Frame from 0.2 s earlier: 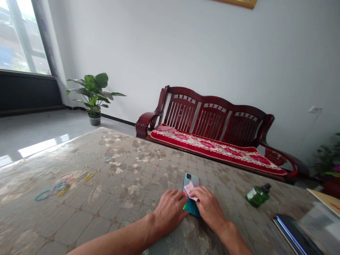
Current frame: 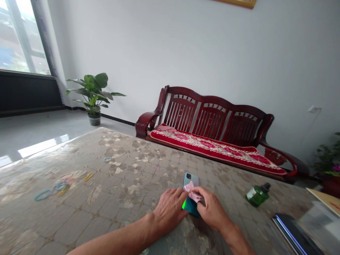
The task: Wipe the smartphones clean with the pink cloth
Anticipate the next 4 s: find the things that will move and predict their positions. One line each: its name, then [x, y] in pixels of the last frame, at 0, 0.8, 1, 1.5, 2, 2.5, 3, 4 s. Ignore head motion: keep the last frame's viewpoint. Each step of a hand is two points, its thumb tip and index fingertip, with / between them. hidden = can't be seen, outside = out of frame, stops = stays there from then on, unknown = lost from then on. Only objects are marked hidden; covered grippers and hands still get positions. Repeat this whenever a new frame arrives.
small pink cloth: [192, 192] [193, 190] [192, 190] [191, 190] [194, 197] [191, 192] [189, 190] [189, 183]
left hand: [188, 212]/[190, 198] [188, 214]/[196, 202] [188, 212]/[196, 202] [188, 212]/[195, 202] [190, 210]/[194, 198] [188, 208]/[194, 196] [187, 206]/[190, 197] [186, 210]/[185, 209]
right hand: [199, 202]/[190, 193] [195, 193]/[193, 181] [197, 193]/[192, 182] [195, 195]/[188, 188] [201, 207]/[191, 191] [199, 201]/[192, 200] [198, 205]/[185, 191] [192, 193]/[185, 182]

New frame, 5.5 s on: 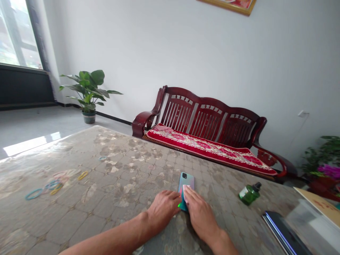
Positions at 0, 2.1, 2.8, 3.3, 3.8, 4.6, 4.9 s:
teal iridescent smartphone: [186, 192] hidden [188, 189] [184, 185] [186, 180] stops
small pink cloth: [186, 189] [185, 193] [190, 188] [188, 192] [187, 179] [194, 173] [183, 177]
right hand: [189, 199]/[181, 187] [188, 210]/[180, 195] [192, 195]/[185, 186] [190, 196]/[182, 187] [191, 193]/[183, 181] [196, 184]/[189, 173] [187, 190]/[179, 179]

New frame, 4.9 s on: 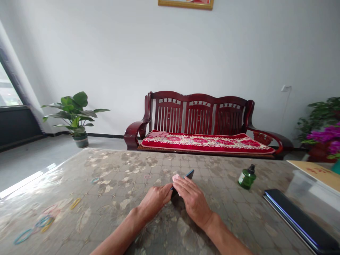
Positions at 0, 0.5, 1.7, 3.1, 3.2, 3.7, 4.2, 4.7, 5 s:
small pink cloth: [176, 178] [184, 178] [183, 177] [184, 176] [182, 173] [187, 173] [185, 173] [198, 177] [192, 175]
left hand: [170, 191]/[173, 192] [171, 191]/[175, 191] [171, 189]/[175, 188] [170, 188]/[175, 187] [170, 187]/[175, 186] stops
right hand: [183, 191]/[172, 181] [187, 184]/[181, 182] [186, 176]/[180, 171] [183, 178]/[179, 169] [182, 173]/[180, 173] [192, 175]/[185, 171] [191, 176]/[183, 172] [199, 175]/[194, 173] [196, 176]/[191, 172]

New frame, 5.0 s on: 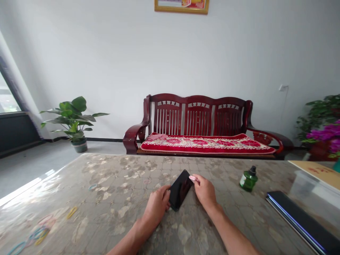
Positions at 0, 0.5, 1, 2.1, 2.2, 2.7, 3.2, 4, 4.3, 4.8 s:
teal iridescent smartphone: [180, 190] [186, 196] stops
small pink cloth: [193, 178] [189, 180] [187, 187] [179, 178] [180, 180] [179, 178] [179, 179] [180, 187] [184, 180] [185, 190]
left hand: [169, 191]/[173, 189] [178, 215]/[184, 201] [182, 215]/[184, 210] [184, 216]/[184, 210] [184, 215]/[184, 210] [184, 215]/[184, 210] [184, 215]/[184, 209] [183, 214]/[184, 208] stops
right hand: [196, 179]/[192, 176] [194, 181]/[187, 179] [191, 187]/[186, 190] [183, 177]/[179, 181] [183, 180]/[180, 185] [182, 177]/[179, 181] [182, 178]/[179, 182] [183, 187]/[181, 192] [188, 180]/[185, 184] [189, 189]/[186, 195]

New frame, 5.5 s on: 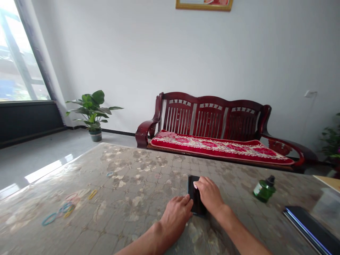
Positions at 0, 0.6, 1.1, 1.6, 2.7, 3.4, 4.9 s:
small pink cloth: [195, 185] [195, 183] [190, 181] [194, 193] [198, 199] [201, 196] [198, 190]
left hand: [190, 212]/[194, 206] [191, 212]/[194, 206] [191, 212]/[193, 209] [191, 214]/[193, 210] [180, 195]/[192, 193] [185, 193]/[197, 182] [186, 207]/[185, 189]
right hand: [199, 185]/[195, 190] [198, 182]/[195, 186] [193, 182]/[190, 187] [198, 192]/[194, 198] [200, 201]/[196, 203] [205, 197]/[200, 199] [201, 191]/[198, 195]

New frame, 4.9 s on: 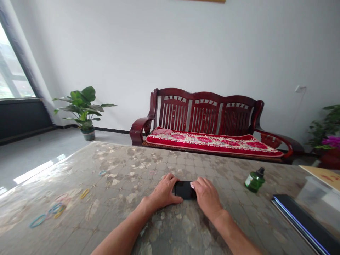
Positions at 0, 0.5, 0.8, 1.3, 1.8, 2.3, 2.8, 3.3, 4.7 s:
teal iridescent smartphone: [188, 191] [190, 190] [190, 190] [190, 190] [189, 190] [189, 190] [189, 189] [191, 190] [189, 183]
small pink cloth: [192, 185] [190, 192] [203, 191] [202, 194] [194, 189] [189, 185] [191, 183] [205, 183] [200, 176]
left hand: [180, 201]/[180, 184] [180, 201]/[180, 185] [180, 201]/[180, 184] [179, 199]/[180, 183] [180, 199]/[181, 184] [180, 199]/[181, 185] [180, 199]/[181, 185] [179, 200]/[179, 184] [180, 184]/[182, 184]
right hand: [195, 185]/[192, 189] [193, 193]/[189, 194] [206, 191]/[203, 195] [205, 194]/[202, 199] [197, 190]/[193, 194] [193, 186]/[189, 189] [196, 185]/[191, 187] [208, 184]/[203, 185] [204, 178]/[198, 176]

